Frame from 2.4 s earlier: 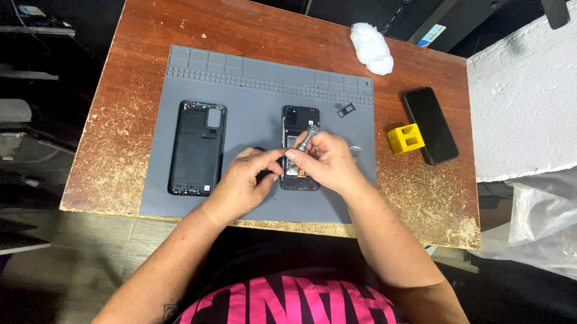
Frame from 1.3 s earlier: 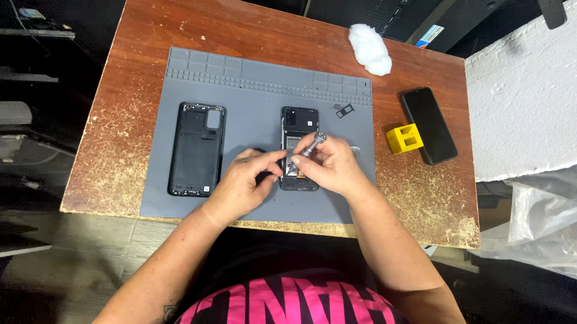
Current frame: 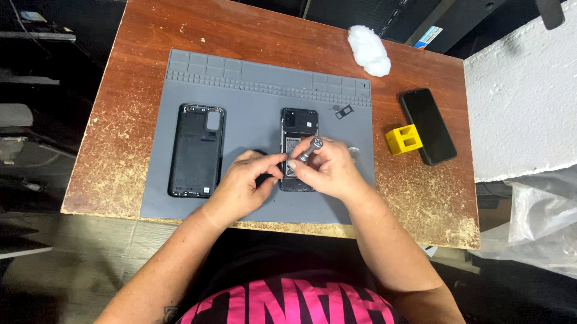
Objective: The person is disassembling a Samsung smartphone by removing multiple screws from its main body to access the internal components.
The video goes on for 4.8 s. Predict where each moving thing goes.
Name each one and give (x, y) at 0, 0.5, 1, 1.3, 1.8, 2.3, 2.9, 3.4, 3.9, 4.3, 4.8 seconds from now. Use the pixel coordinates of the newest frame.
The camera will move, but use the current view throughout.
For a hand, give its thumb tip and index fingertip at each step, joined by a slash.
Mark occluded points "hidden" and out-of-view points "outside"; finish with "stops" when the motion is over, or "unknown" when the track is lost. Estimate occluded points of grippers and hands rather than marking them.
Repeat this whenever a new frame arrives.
silver precision screwdriver: (307, 154) (300, 161) (305, 159) (298, 160) (288, 160) (288, 161) (293, 164) (291, 165) (287, 166) (287, 164) (298, 158)
left hand: (274, 180)/(287, 157) (282, 184)/(290, 156) (281, 178)/(291, 166) (291, 184)/(289, 170) (288, 178)/(279, 180) (290, 177)/(291, 172) (289, 176)/(293, 172) (289, 179)/(291, 173) (290, 182)/(285, 179) (291, 181)/(288, 173) (283, 167)/(293, 160)
right hand: (294, 164)/(297, 156) (280, 173)/(291, 161) (282, 171)/(296, 163) (273, 168)/(295, 164) (286, 166)/(284, 164) (287, 172)/(283, 153) (292, 169)/(281, 157) (287, 176)/(285, 161) (286, 174)/(280, 154) (285, 175)/(287, 158) (284, 174)/(291, 158)

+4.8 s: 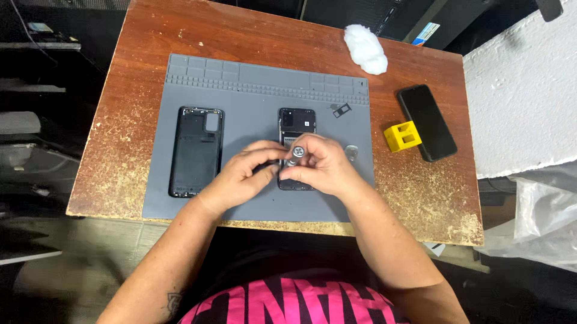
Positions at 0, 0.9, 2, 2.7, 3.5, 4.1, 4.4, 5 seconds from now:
silver precision screwdriver: (295, 157) (353, 100) (348, 99) (321, 192) (319, 190) (318, 182) stops
left hand: (281, 166)/(290, 159) (274, 191)/(285, 182) (270, 186)/(281, 183) (271, 196)/(279, 171) (273, 195)/(280, 172) (273, 195)/(280, 174) (274, 195)/(279, 175) (274, 195)/(280, 181)
right hand: (282, 173)/(289, 157) (338, 100)/(343, 88) (337, 100)/(340, 89) (314, 200)/(313, 185) (310, 197)/(308, 183) (311, 190)/(308, 177) stops

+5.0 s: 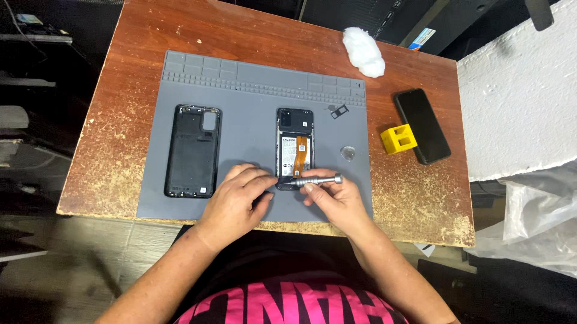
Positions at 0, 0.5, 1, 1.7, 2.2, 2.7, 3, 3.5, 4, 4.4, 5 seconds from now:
silver precision screwdriver: (314, 181) (314, 181) (317, 182) (315, 184) (314, 184) (293, 171) (291, 163) (290, 169) (284, 167) (286, 166) (289, 171)
left hand: (270, 194)/(276, 181) (268, 197)/(277, 190) (269, 192)/(276, 187) (268, 193)/(275, 187) (268, 192)/(274, 185) (284, 188)/(280, 180) (286, 183)/(281, 178) (291, 187)/(282, 178) (288, 188)/(282, 175) (283, 187)/(285, 171) (288, 191)/(283, 175)
right hand: (307, 186)/(304, 174) (307, 186)/(304, 174) (309, 187)/(306, 176) (305, 190)/(302, 179) (302, 189)/(299, 179) (276, 175)/(288, 173) (275, 186)/(280, 156) (272, 188)/(284, 173) (272, 183)/(283, 174) (280, 178)/(286, 170) (276, 186)/(299, 179)

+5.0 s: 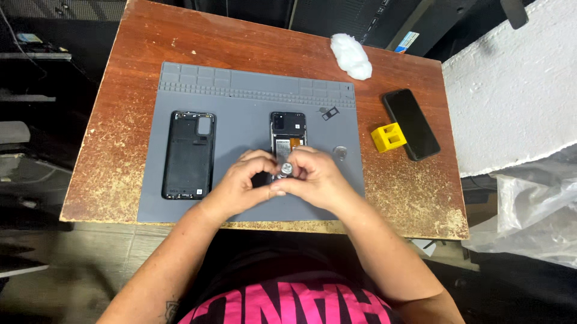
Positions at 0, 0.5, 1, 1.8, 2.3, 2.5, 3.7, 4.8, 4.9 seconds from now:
opened Samsung phone body: (288, 151) (288, 150) (289, 150) (289, 153) (285, 151) (283, 151) (268, 162) (278, 147) (278, 148)
silver precision screwdriver: (284, 171) (284, 174) (343, 149) (328, 155) (333, 155) (332, 154) (362, 148) (314, 170) (314, 167)
left hand: (284, 191)/(279, 175) (285, 191)/(280, 178) (257, 163)/(264, 143) (280, 150)/(270, 135) (273, 157)/(265, 141) (271, 158)/(263, 143) (246, 165)/(241, 159) (258, 159)/(246, 147) (257, 162)/(246, 147)
right hand: (272, 185)/(294, 178) (276, 183)/(286, 180) (353, 135)/(342, 138) (330, 141)/(322, 148) (335, 142)/(325, 147) (334, 145)/(326, 148) (368, 135)/(360, 134) (295, 184)/(308, 138) (297, 183)/(312, 137)

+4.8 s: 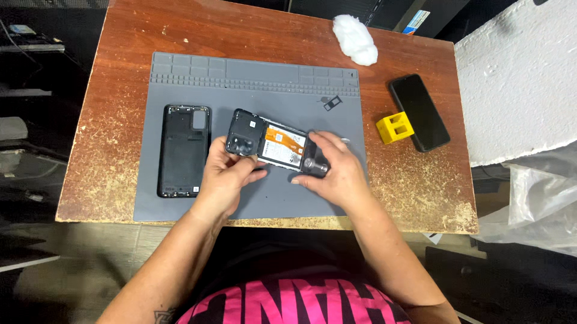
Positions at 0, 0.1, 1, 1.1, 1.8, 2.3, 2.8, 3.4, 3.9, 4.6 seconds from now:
opened Samsung phone body: (277, 144) (277, 145) (279, 172) (279, 172) (280, 168) (281, 168) (279, 166) (281, 165) stops
silver precision screwdriver: (316, 167) (315, 164) (339, 165) (340, 164) (347, 160) (347, 161) (421, 156) (422, 157) (399, 153) (358, 161)
left hand: (256, 157)/(244, 144) (256, 160)/(244, 144) (242, 154)/(240, 171) (241, 152)/(238, 174) (234, 159)/(243, 153) (236, 170)/(239, 152) (236, 169)/(234, 147) (234, 175)/(233, 144) stops
right hand: (295, 182)/(309, 133) (298, 181)/(313, 132) (318, 166)/(317, 153) (319, 164)/(318, 152) (328, 165)/(323, 149) (330, 171)/(326, 149) (397, 142)/(397, 134) (406, 141)/(406, 132) (381, 140)/(379, 132) (332, 165)/(333, 151)

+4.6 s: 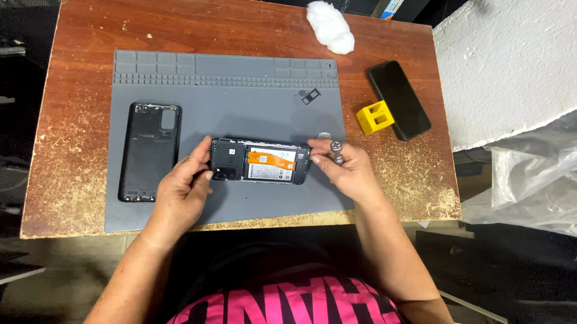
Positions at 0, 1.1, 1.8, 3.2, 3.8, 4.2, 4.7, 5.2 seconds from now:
opened Samsung phone body: (261, 161) (254, 152) (249, 141) (261, 136) (265, 140) (266, 143) (257, 170) (261, 161)
silver precision screwdriver: (337, 152) (410, 145) (332, 147) (324, 162) (330, 157) (332, 158) (317, 191) (333, 175)
left hand: (208, 173)/(208, 140) (202, 149)/(206, 120) (204, 124)/(203, 97) (211, 123)/(214, 103) (216, 147)/(216, 118) (224, 154)/(215, 119) (210, 171)/(217, 169) (217, 166)/(205, 136)
right hand: (312, 157)/(311, 143) (400, 129)/(398, 120) (323, 144)/(319, 139) (307, 161)/(306, 137) (316, 154)/(313, 130) (316, 156)/(312, 133) (294, 183)/(295, 181) (302, 170)/(305, 156)

